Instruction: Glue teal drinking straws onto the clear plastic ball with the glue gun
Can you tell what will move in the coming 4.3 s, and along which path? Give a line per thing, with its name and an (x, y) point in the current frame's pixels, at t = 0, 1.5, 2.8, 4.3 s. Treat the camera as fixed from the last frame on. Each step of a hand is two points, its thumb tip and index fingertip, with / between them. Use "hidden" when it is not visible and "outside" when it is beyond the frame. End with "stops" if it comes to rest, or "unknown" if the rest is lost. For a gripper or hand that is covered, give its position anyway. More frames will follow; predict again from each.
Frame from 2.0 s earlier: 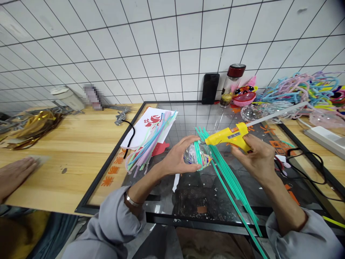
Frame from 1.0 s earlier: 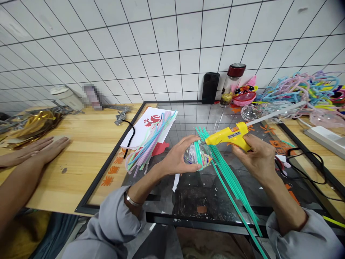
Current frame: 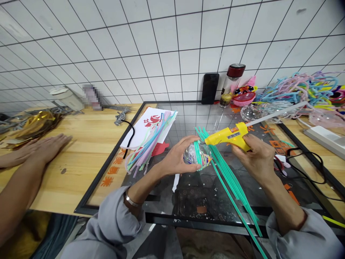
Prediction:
right hand: (233, 143)/(244, 152) (235, 138)/(241, 138) (213, 148)/(206, 135) (208, 152)/(199, 148)

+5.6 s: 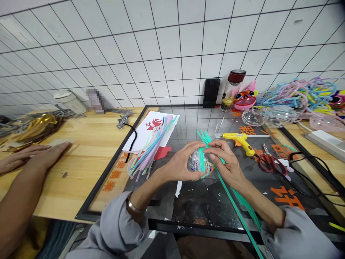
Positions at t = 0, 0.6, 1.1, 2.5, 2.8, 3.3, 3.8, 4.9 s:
yellow glue gun: (238, 140) (238, 140) (238, 140) (238, 140) (238, 140) (237, 138) (237, 136) (229, 138)
left hand: (202, 175)/(208, 147) (201, 175)/(206, 151) (201, 175)/(207, 152) (201, 175)/(207, 151) (206, 185)/(206, 151) (203, 175)/(202, 147) stops
right hand: (211, 156)/(203, 153) (211, 156)/(202, 153) (211, 157)/(203, 154) (212, 158)/(203, 155) (211, 158)/(202, 155) (235, 137)/(245, 137) (236, 139)/(243, 141) (226, 144)/(234, 138)

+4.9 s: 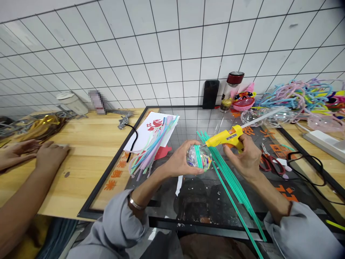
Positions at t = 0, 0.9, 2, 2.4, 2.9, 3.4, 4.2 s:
right hand: (225, 144)/(233, 138) (229, 144)/(235, 142) (231, 146)/(237, 141) (233, 146)/(238, 142) (233, 146)/(238, 141) stops

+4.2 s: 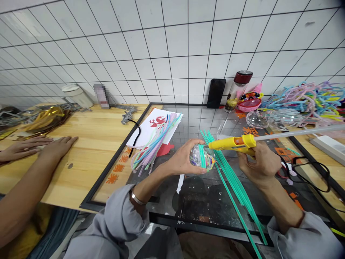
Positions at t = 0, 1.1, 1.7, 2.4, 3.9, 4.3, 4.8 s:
yellow glue gun: (236, 144) (236, 145) (236, 144) (236, 144) (238, 142) (244, 133) (243, 136)

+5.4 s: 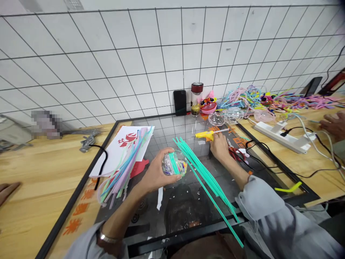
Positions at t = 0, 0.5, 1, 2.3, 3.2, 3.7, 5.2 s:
single teal straw: hidden hidden hidden hidden (232, 173) (210, 195) (208, 198)
right hand: (212, 141)/(213, 136) (190, 152)/(192, 154) (196, 149)/(193, 147) unknown

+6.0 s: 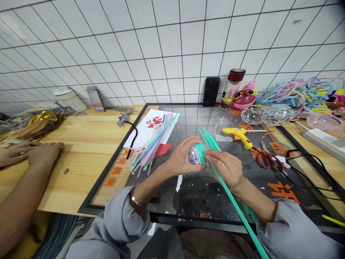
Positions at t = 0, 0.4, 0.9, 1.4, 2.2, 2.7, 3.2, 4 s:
left hand: (203, 167)/(203, 144) (203, 167)/(203, 144) (204, 167)/(204, 143) (204, 167)/(203, 144) (204, 167)/(203, 145) (204, 167)/(204, 146) (205, 168)/(204, 146) (205, 178)/(203, 145)

